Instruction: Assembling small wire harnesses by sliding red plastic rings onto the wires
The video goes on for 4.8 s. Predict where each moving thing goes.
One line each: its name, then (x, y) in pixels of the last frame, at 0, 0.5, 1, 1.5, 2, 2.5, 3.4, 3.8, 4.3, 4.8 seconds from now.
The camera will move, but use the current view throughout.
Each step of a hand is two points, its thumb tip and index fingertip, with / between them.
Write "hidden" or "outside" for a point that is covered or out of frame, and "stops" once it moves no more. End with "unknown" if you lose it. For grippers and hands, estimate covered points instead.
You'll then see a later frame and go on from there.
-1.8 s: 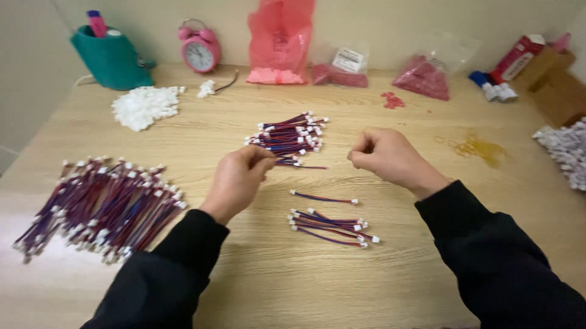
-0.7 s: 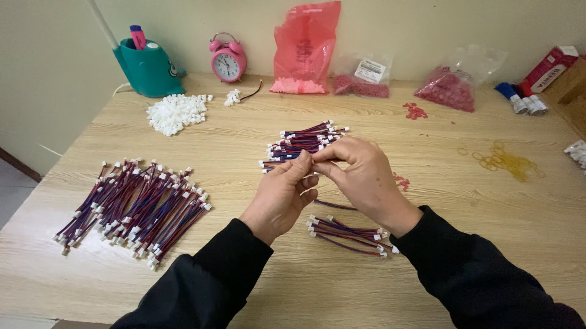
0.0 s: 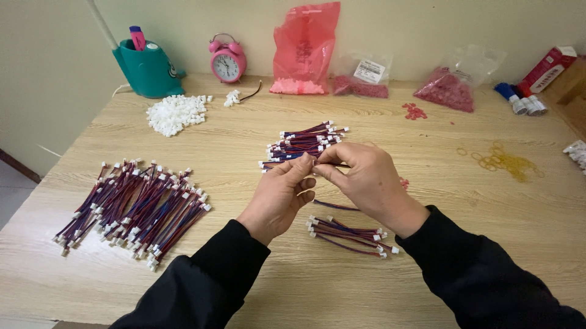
red and blue wire with white connectors: (314, 164) (315, 164) (315, 159) (314, 162) (315, 166) (317, 171) (344, 220) stops
red and blue wire with white connectors: hidden hidden hidden hidden hidden hidden (291, 172) (302, 166) stops
left hand: (308, 153)/(312, 163) (310, 153)/(316, 164) (309, 148)/(320, 159) (312, 157)/(315, 166) (309, 161)/(313, 168) (316, 167)/(316, 172) (274, 179)/(270, 174) (284, 170)/(279, 171) (285, 166)/(283, 162) (283, 174)/(282, 167)
right hand: (315, 165)/(317, 161) (315, 164)/(314, 163) (315, 160)/(315, 157) (315, 164)/(316, 162) (324, 167)/(315, 162) (326, 176)/(319, 170) (403, 160)/(396, 158) (392, 178)/(398, 181) (392, 160)/(394, 162) (370, 157)/(368, 156)

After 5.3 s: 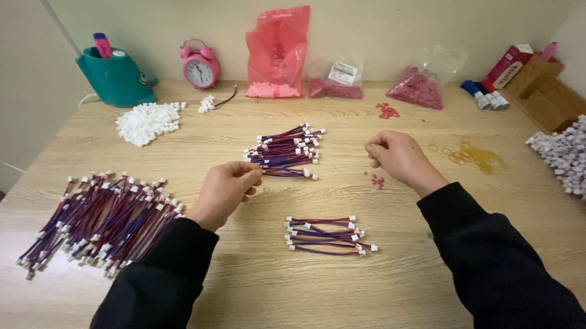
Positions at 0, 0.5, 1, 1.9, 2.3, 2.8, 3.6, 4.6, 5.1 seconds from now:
red and blue wire with white connectors: (284, 171) (278, 169) (295, 178) (294, 169) (293, 167) (294, 169) (292, 175) (319, 214) (319, 214)
left hand: (261, 174)/(258, 171) (250, 165)/(254, 166) (280, 167)/(278, 160) (288, 166)/(286, 154) (287, 166)/(285, 152) (286, 167)/(284, 154) (287, 176)/(286, 158) (261, 189)/(266, 176) (268, 178)/(269, 171)
right hand: (370, 148)/(369, 147) (338, 143)/(339, 135) (301, 163)/(300, 155) (295, 164)/(288, 162) (295, 163)/(289, 163) (298, 167)/(293, 165) (301, 180)/(293, 175) (310, 190)/(321, 180) (320, 174)/(323, 174)

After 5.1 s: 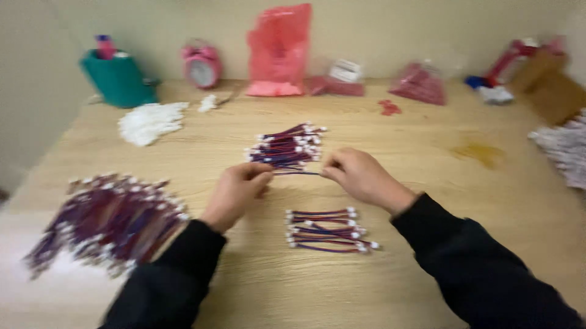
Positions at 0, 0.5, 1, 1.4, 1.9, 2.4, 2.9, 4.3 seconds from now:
red and blue wire with white connectors: (298, 173) (322, 153) (334, 142) (304, 145) (314, 160) (305, 163) (294, 168) (297, 168)
left hand: (271, 176)/(271, 170) (290, 164)/(280, 151) (312, 175)/(312, 172) (285, 168)/(284, 163) (288, 171)/(288, 170) (277, 165)/(279, 167) (285, 169)/(282, 162) (294, 169)/(291, 157)
right hand: (322, 172)/(325, 172) (324, 177)/(328, 177) (316, 168)/(318, 171) (375, 167)/(377, 170) (366, 169)/(367, 171) (360, 144)/(359, 139) (306, 176)/(298, 166) (295, 175)/(294, 172)

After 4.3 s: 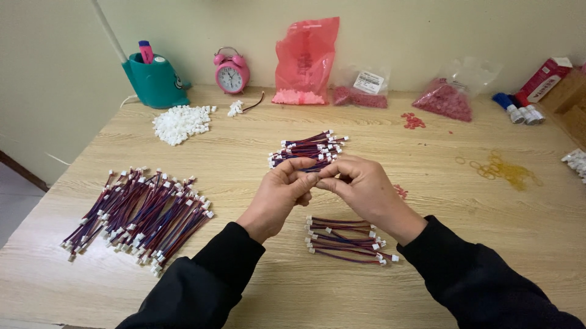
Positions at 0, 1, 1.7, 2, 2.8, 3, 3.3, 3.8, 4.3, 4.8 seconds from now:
red and blue wire with white connectors: (318, 175) (320, 178) (339, 196) (339, 219) stops
red and blue wire with white connectors: hidden hidden hidden (305, 175) (314, 177) (313, 171) (307, 172) (314, 167) (319, 166) (327, 167)
left hand: (315, 176)/(312, 164) (318, 176)/(316, 158) (305, 173)/(306, 161) (281, 176)/(286, 170) (297, 185)/(298, 183) (291, 171)/(292, 170) (280, 156)/(282, 157) (289, 171)/(288, 164) (307, 172)/(309, 162) (321, 173)/(322, 162)
right hand: (317, 181)/(316, 179) (326, 182)/(321, 178) (325, 190)/(320, 188) (362, 181)/(356, 174) (397, 196)/(399, 193) (394, 193)/(398, 193) (391, 173)/(394, 178) (356, 162)/(353, 163) (334, 170)/(332, 158) (328, 170)/(325, 164)

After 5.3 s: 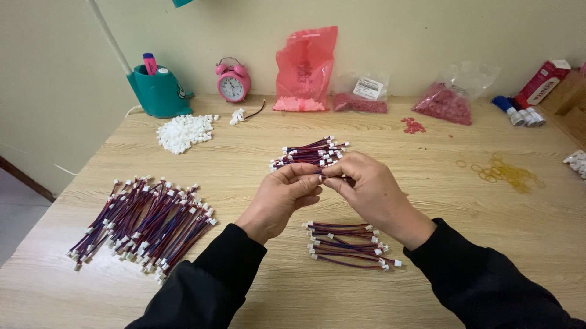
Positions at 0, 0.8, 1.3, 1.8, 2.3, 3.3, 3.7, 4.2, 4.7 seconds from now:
red and blue wire with white connectors: (323, 176) (323, 179) (323, 179) (321, 184) (320, 186) (337, 224) stops
red and blue wire with white connectors: hidden hidden hidden hidden hidden (306, 181) (320, 190) (315, 165) (319, 174)
left hand: (316, 177)/(315, 170) (318, 180)/(314, 169) (319, 180)/(315, 169) (319, 184)/(316, 170) (319, 187)/(319, 174) (285, 193)/(288, 186) (292, 192)/(293, 192) (292, 177)/(292, 170) (298, 180)/(300, 173)
right hand: (327, 178)/(321, 175) (322, 183)/(323, 175) (324, 182)/(324, 178) (322, 187)/(321, 185) (328, 191)/(319, 185) (404, 196)/(414, 199) (408, 193)/(411, 191) (404, 187)/(406, 191) (400, 189)/(403, 193)

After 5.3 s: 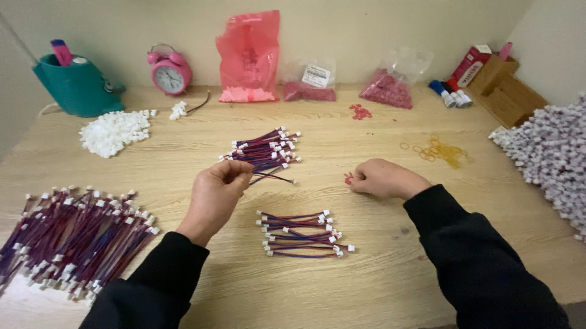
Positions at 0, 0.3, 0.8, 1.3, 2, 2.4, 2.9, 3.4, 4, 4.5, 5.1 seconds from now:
red and blue wire with white connectors: (270, 175) (271, 179) (270, 171) (285, 159) (272, 169) (270, 170) (269, 168) (270, 166) (270, 170) (269, 175) (295, 194)
left hand: (249, 178)/(251, 169) (250, 177)/(252, 168) (256, 168)/(259, 163) (260, 170)/(259, 157) (273, 170)/(267, 156) (268, 172)/(261, 158) (265, 168)/(259, 156) (269, 168)/(260, 157) (271, 170)/(264, 158) (265, 176)/(259, 159) (254, 181)/(256, 161)
right hand: (352, 185)/(363, 187) (324, 177)/(322, 171) (291, 168)/(287, 168) (284, 179)/(278, 172) (270, 170)/(268, 171) (269, 172)/(265, 169) (267, 169)/(265, 167) (270, 171)/(265, 168) (266, 173)/(267, 169) (275, 181)/(271, 175) (281, 189)/(274, 190)

